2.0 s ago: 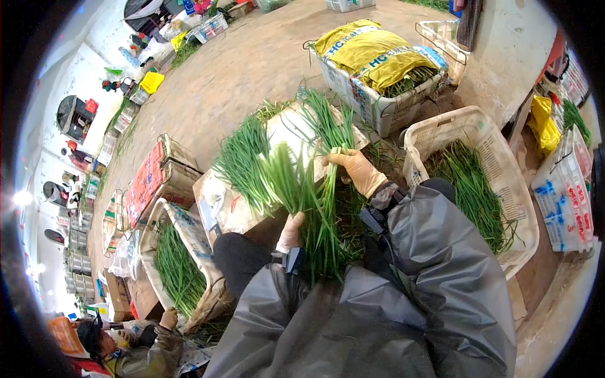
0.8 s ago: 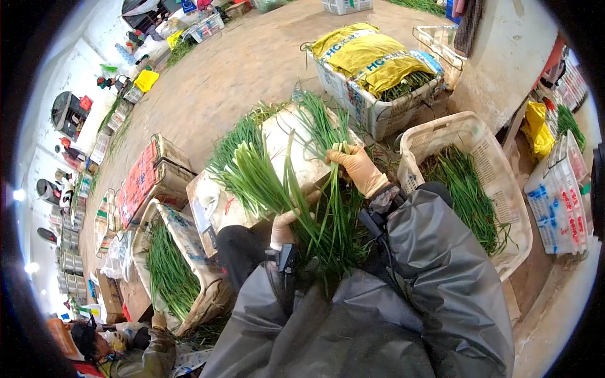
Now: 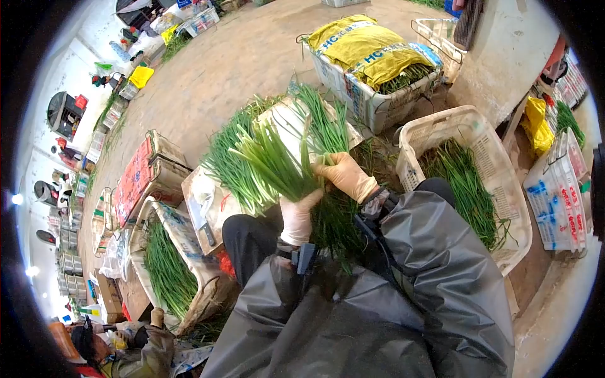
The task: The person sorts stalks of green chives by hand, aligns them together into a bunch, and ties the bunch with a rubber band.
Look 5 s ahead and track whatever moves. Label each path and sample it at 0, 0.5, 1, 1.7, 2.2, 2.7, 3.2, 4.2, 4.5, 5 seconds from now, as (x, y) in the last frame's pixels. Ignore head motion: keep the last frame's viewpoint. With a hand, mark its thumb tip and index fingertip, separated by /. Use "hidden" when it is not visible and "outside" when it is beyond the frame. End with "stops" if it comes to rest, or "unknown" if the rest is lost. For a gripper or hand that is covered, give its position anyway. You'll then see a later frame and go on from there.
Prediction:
bunch of green chives: (288, 178) (249, 187) (255, 198) (272, 192) (290, 190) (297, 184) (263, 189) (291, 189) (291, 189) (267, 191)
bunch of green chives: (332, 198) (365, 160) (373, 176) (351, 193) (336, 189) (330, 195) (335, 196) (344, 190) (339, 192) (353, 186)
left hand: (320, 191)/(310, 175) (268, 198)/(267, 194) (275, 212)/(275, 204) (292, 207)/(293, 201) (309, 201)/(309, 192) (318, 197)/(311, 181) (287, 200)/(281, 187) (310, 209)/(310, 195) (306, 202)/(317, 194) (284, 198)/(284, 197)
right hand: (311, 165)/(313, 171) (391, 109)/(383, 117) (392, 108)/(377, 120) (337, 132)/(333, 144) (340, 135)/(332, 144) (321, 147)/(317, 157) (330, 197)/(330, 185) (318, 152)/(316, 153) (327, 143)/(321, 147) (356, 135)/(360, 137)

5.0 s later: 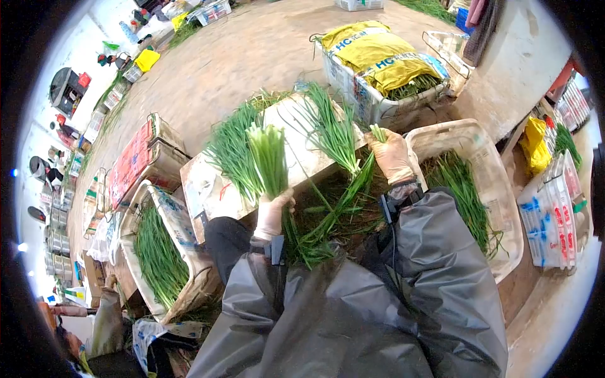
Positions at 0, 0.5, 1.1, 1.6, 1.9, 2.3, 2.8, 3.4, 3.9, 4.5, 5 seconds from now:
bunch of green chives: (274, 181) (315, 190) (319, 195) (316, 196) (326, 200) (308, 192) (306, 193) (306, 195) (302, 193) (305, 186) (288, 187)
bunch of green chives: (359, 184) (353, 190) (352, 190) (344, 187) (345, 191) (339, 196) (336, 197) (337, 198) stops
left hand: (290, 190)/(290, 189) (313, 198)/(331, 205) (308, 192)/(328, 194) (308, 196)/(324, 195) (337, 212)/(335, 194) (315, 200)/(325, 194) (316, 202)/(326, 197) (313, 204)/(324, 196) (311, 198)/(315, 186) (320, 192)/(321, 184) (305, 197)/(307, 185)
right hand: (367, 135)/(370, 137) (341, 142)/(337, 143) (345, 147)/(340, 150) (344, 143)/(339, 144) (332, 151)/(332, 152) (333, 151)/(330, 153) (329, 158)/(326, 152) (332, 158)/(329, 154) (337, 161)/(332, 158) (332, 163)/(330, 164) (330, 162)/(329, 161)

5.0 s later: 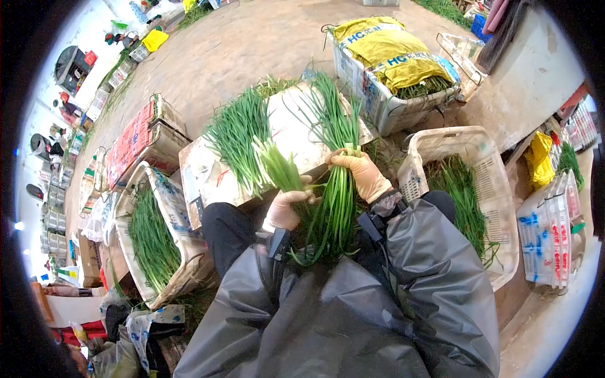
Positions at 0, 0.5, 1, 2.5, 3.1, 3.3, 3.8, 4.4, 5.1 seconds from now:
bunch of green chives: (287, 180) (301, 182) (273, 178) (308, 185) (263, 189) (251, 194) (289, 195) (297, 194) (316, 194)
bunch of green chives: (339, 198) (339, 207) (336, 212) (344, 210) (341, 209) (344, 207) (360, 198) (338, 199) (344, 203)
left hand: (304, 191)/(307, 179) (321, 194)/(319, 186) (297, 180)/(296, 180) (327, 199)/(326, 186) (275, 179)/(278, 180) (253, 176)/(254, 177) (296, 194)/(305, 186) (304, 190)/(317, 191) (318, 197)/(332, 201)
right hand: (333, 158)/(332, 157) (322, 170)/(321, 168) (318, 182)/(316, 179) (327, 177)/(326, 176) (324, 176)/(324, 179) (331, 170)/(329, 175) (341, 158)/(346, 155) (327, 159)/(330, 157) (326, 165)/(330, 159)

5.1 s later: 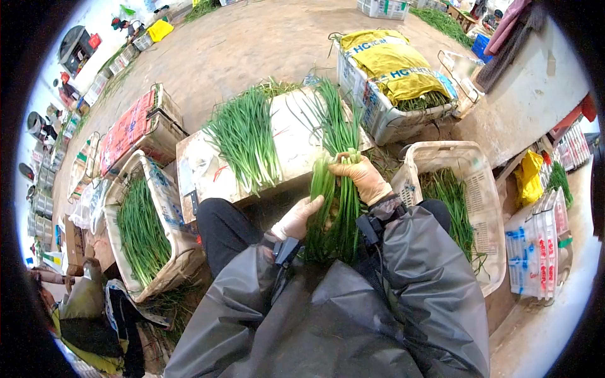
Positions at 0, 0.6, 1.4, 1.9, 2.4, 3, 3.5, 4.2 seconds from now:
bunch of green chives: (320, 194) (314, 194) (315, 194) (317, 194) (316, 196) (316, 199) (293, 194) (269, 186)
bunch of green chives: (347, 203) (342, 203) (343, 203) (344, 201) (339, 203) (340, 207) (337, 206) (354, 193)
left hand: (321, 196)/(334, 201) (313, 191)/(325, 189) (313, 191)/(324, 188) (315, 194)/(322, 191) (320, 196)/(325, 189) (324, 200)/(327, 193) (293, 184)/(298, 181) (273, 176)/(277, 177)
right hand: (332, 166)/(336, 160) (335, 164)/(337, 162) (337, 168)/(334, 159) (336, 165)/(338, 163) (336, 165)/(338, 161) (327, 172)/(329, 169) (333, 171)/(331, 170) (370, 144)/(366, 139)

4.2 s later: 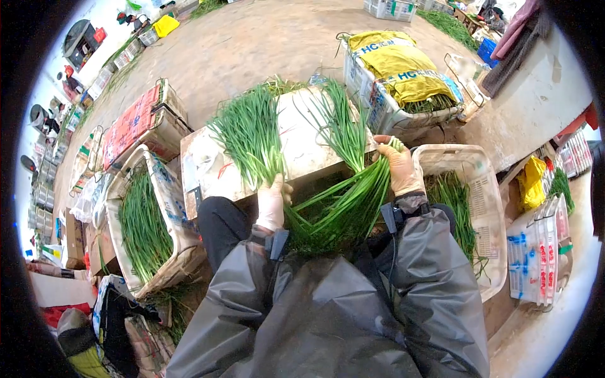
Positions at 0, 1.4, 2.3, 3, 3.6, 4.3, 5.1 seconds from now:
bunch of green chives: (276, 184) (304, 196) (311, 210) (310, 208) (305, 208) (314, 208) (315, 224)
bunch of green chives: (361, 194) (360, 198) (368, 204) (345, 219) (353, 210) (348, 207) (348, 216)
left hand: (280, 174)/(284, 176) (312, 185)/(321, 186) (319, 193)/(326, 195) (316, 191)/(321, 189) (309, 184)/(314, 184) (323, 206)/(333, 200) (329, 214)/(335, 213)
right hand: (379, 145)/(375, 140) (360, 152)/(360, 156) (358, 168)/(357, 170) (326, 196)/(327, 198) (334, 174)/(332, 174) (336, 169)/(334, 169) (328, 182)/(325, 180)

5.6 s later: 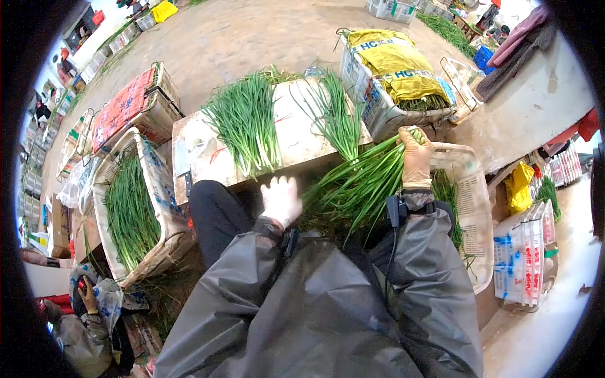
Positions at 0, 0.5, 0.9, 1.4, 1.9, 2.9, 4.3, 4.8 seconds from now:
bunch of green chives: (371, 175) (350, 189) (339, 186) (318, 156) (298, 160) (301, 159) (305, 166) (304, 166)
left hand: (296, 198)/(290, 183) (335, 197)/(376, 220) (305, 196)/(360, 192) (305, 189)/(337, 182) (295, 179)/(314, 181) (307, 185)/(316, 184) (311, 191)/(320, 185) (316, 194)/(322, 187)
right hand: (401, 127)/(402, 132) (367, 161)/(370, 161) (311, 256)/(314, 258) (299, 253)/(303, 236) (299, 212)/(302, 206) (307, 204)/(320, 193) (323, 192)/(325, 200) (328, 183)/(334, 186)

